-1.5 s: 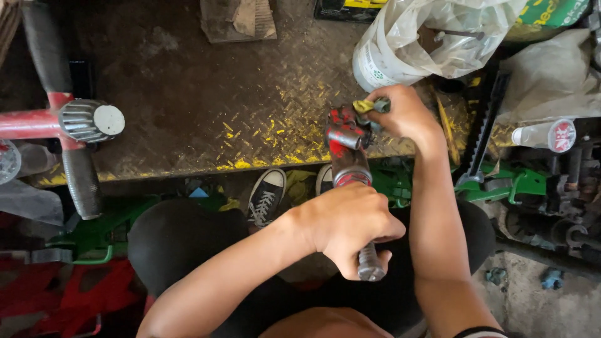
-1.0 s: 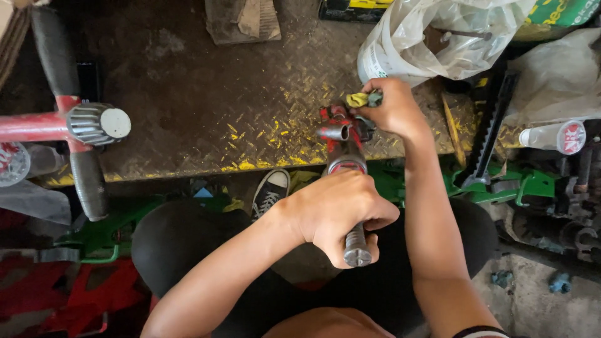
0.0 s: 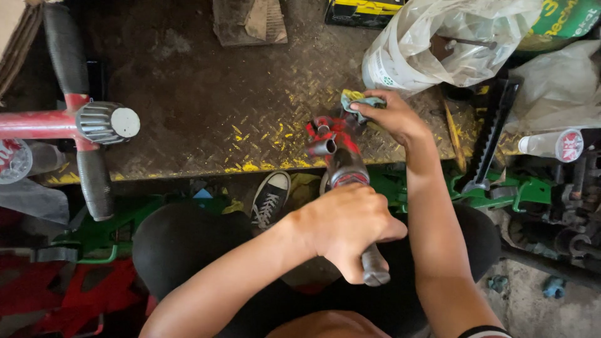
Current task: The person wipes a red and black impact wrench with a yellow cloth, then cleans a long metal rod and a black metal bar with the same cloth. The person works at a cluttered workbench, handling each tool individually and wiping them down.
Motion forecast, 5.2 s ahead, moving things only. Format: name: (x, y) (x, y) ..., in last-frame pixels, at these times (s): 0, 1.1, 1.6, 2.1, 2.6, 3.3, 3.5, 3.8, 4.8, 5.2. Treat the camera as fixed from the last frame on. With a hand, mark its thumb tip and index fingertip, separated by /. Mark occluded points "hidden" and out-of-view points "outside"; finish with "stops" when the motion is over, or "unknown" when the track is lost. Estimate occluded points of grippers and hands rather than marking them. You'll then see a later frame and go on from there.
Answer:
red hydraulic bottle jack: (346, 164) (355, 165) (345, 156) (336, 152) (283, 124) (261, 109) (261, 108) (274, 105) (326, 98) (317, 82)
yellow and blue cloth wad: (360, 101) (393, 94) (363, 87) (346, 96) (339, 100) (326, 124) (319, 129) (327, 169) (553, 225) (318, 79)
left hand: (370, 270)/(369, 242) (359, 270)/(373, 245) (364, 248)/(360, 229) (356, 233)/(352, 216) (220, 126)/(230, 121) (179, 96)/(187, 100) (191, 97)/(194, 96) (217, 73)/(223, 79) (346, 90)/(347, 87) (343, 76)/(332, 46)
right hand: (354, 109)/(360, 98) (394, 103)/(391, 87) (366, 84)/(369, 79) (351, 93)/(348, 87) (348, 93)/(342, 78) (341, 113)/(325, 107) (338, 118)/(322, 127) (341, 170)/(331, 171) outside/(579, 157) (327, 63)/(337, 61)

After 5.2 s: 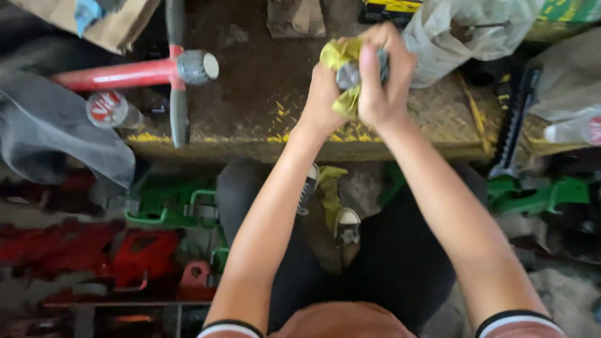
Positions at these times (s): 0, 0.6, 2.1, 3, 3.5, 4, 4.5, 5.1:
red hydraulic bottle jack: (347, 79) (367, 66) (354, 58) (365, 75) (329, 85) (295, 86) (265, 102) (271, 97)
yellow and blue cloth wad: (349, 70) (371, 65) hidden (526, 119) (448, 127) (433, 38) (359, 176) (386, 144)
left hand: (368, 80)/(361, 55) (383, 38)/(384, 1) (387, 52)/(357, 48) (324, 35)/(336, 37) (290, 48)/(303, 50) (251, 29)/(258, 23) (211, 32)/(225, 25) (219, 50)/(232, 40)
right hand: (358, 54)/(365, 60) (354, 65)/(362, 52) (359, 82)/(361, 69) (516, 133)/(538, 101) (447, 147)/(473, 72) (416, 74)/(397, 48) (326, 196)/(331, 188) (368, 136)/(358, 126)

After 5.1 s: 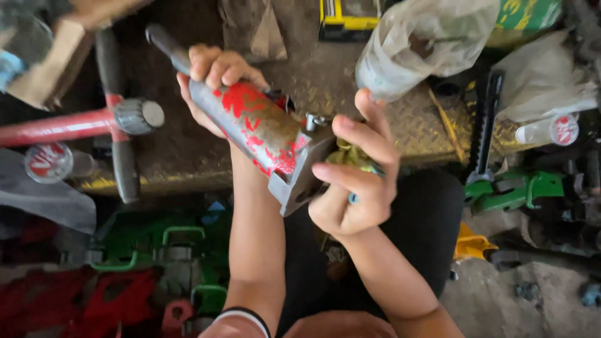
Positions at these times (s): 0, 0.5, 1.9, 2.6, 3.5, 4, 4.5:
red hydraulic bottle jack: (239, 115) (225, 99) (224, 99) (324, 49) (283, 16) (317, 29) (317, 29)
yellow and blue cloth wad: (354, 161) (315, 138) (360, 162) (394, 162) (452, 37) (507, 154) (477, 219)
thin metal rod: (449, 39) hidden hidden hidden (434, 33) (440, 121) (447, 217)
left hand: (178, 75)/(190, 64) (168, 75)/(181, 79) (158, 71)/(177, 57) outside outside (374, 10)/outside (434, 223)/(411, 230)
right hand: (336, 155)/(324, 147) (307, 160)/(330, 87) (369, 147)/(358, 145) (403, 139)/(395, 146) (444, 30)/(459, 26) (540, 142)/(520, 146) (520, 215)/(496, 211)

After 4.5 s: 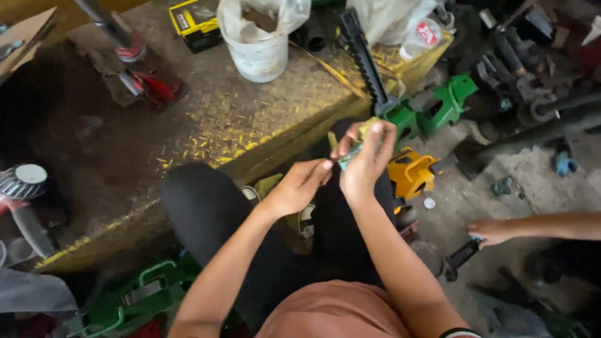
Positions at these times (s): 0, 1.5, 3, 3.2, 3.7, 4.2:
yellow and blue cloth wad: (355, 146) (346, 165) (394, 158) (368, 158) (354, 168) (344, 174)
thin metal rod: (340, 158) (336, 172) (360, 180) (358, 162) (348, 156) (309, 131)
left hand: (329, 168)/(322, 184) (348, 170)/(339, 151) (360, 177)/(363, 171) (356, 160)/(358, 152) (351, 147)/(350, 145) (296, 86)/(299, 83)
right hand: (380, 124)/(367, 131) (325, 181)/(330, 173) (380, 153)/(388, 143) (370, 157)/(358, 143) (355, 161)/(343, 162) (344, 167)/(336, 162)

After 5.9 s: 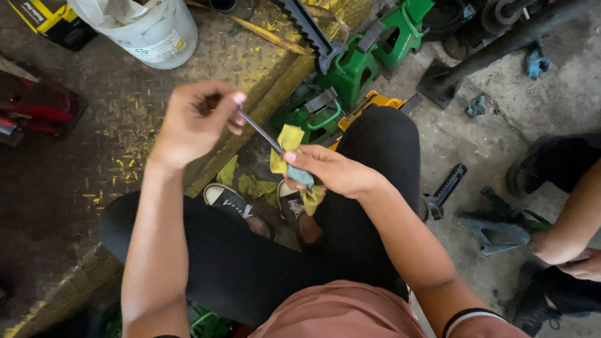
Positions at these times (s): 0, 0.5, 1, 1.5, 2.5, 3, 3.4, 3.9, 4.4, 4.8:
yellow and blue cloth wad: (296, 165) (291, 155) (288, 173) (298, 164) (303, 157) (293, 157) (283, 159) (281, 165) (284, 164) (286, 153)
thin metal rod: (263, 134) (262, 138) (261, 141) (282, 128) (322, 171) (280, 144) (246, 121) (260, 131) (232, 131) (209, 132)
left hand: (238, 98)/(244, 101) (249, 102)/(233, 116) (245, 101)/(231, 117) (273, 101)/(278, 98) (289, 135)/(305, 129) (285, 132)/(274, 134) (221, 83)/(211, 106) (228, 62)/(243, 71) (266, 87)/(267, 107) (110, 49)/(133, 74)
right hand: (289, 154)/(291, 176) (296, 147)/(289, 168) (289, 169)/(276, 166) (299, 152)/(287, 146) (306, 140)/(295, 143) (291, 151)/(284, 145) (286, 157)/(280, 152) (288, 163)/(276, 156) (289, 155)/(279, 144) (289, 155)/(279, 147)

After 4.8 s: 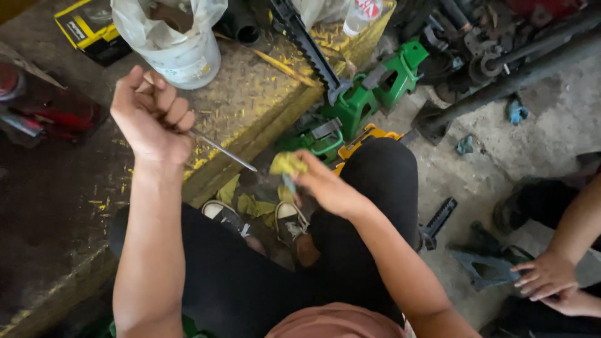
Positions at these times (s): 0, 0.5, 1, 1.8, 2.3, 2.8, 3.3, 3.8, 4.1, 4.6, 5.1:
yellow and blue cloth wad: (288, 171) (290, 159) (309, 195) (306, 178) (328, 139) (311, 136) (289, 132) (317, 137) (354, 121) (343, 124) (321, 116)
thin metal rod: (218, 147) (256, 147) (283, 161) (276, 139) (291, 125) hidden hidden hidden (323, 139) (318, 147) hidden
left hand: (135, 69)/(154, 92) (183, 96)/(194, 114) (237, 112)/(248, 123) (244, 107)/(258, 114) (273, 108)/(281, 116) (294, 139)/(296, 145) (294, 155)/(299, 185) (307, 149)/(304, 150) (318, 146)/(305, 160) (315, 151)/(320, 182) (308, 139)/(323, 165)
right hand: (291, 173)/(282, 165) (297, 153)/(287, 147) (307, 151)/(302, 172) (300, 146)/(302, 154) (348, 116)/(341, 121) (297, 101)/(302, 100) (300, 119)/(295, 116) (319, 105)/(325, 89) (379, 75)/(354, 79) (366, 80)/(345, 86) (361, 76)/(323, 100)

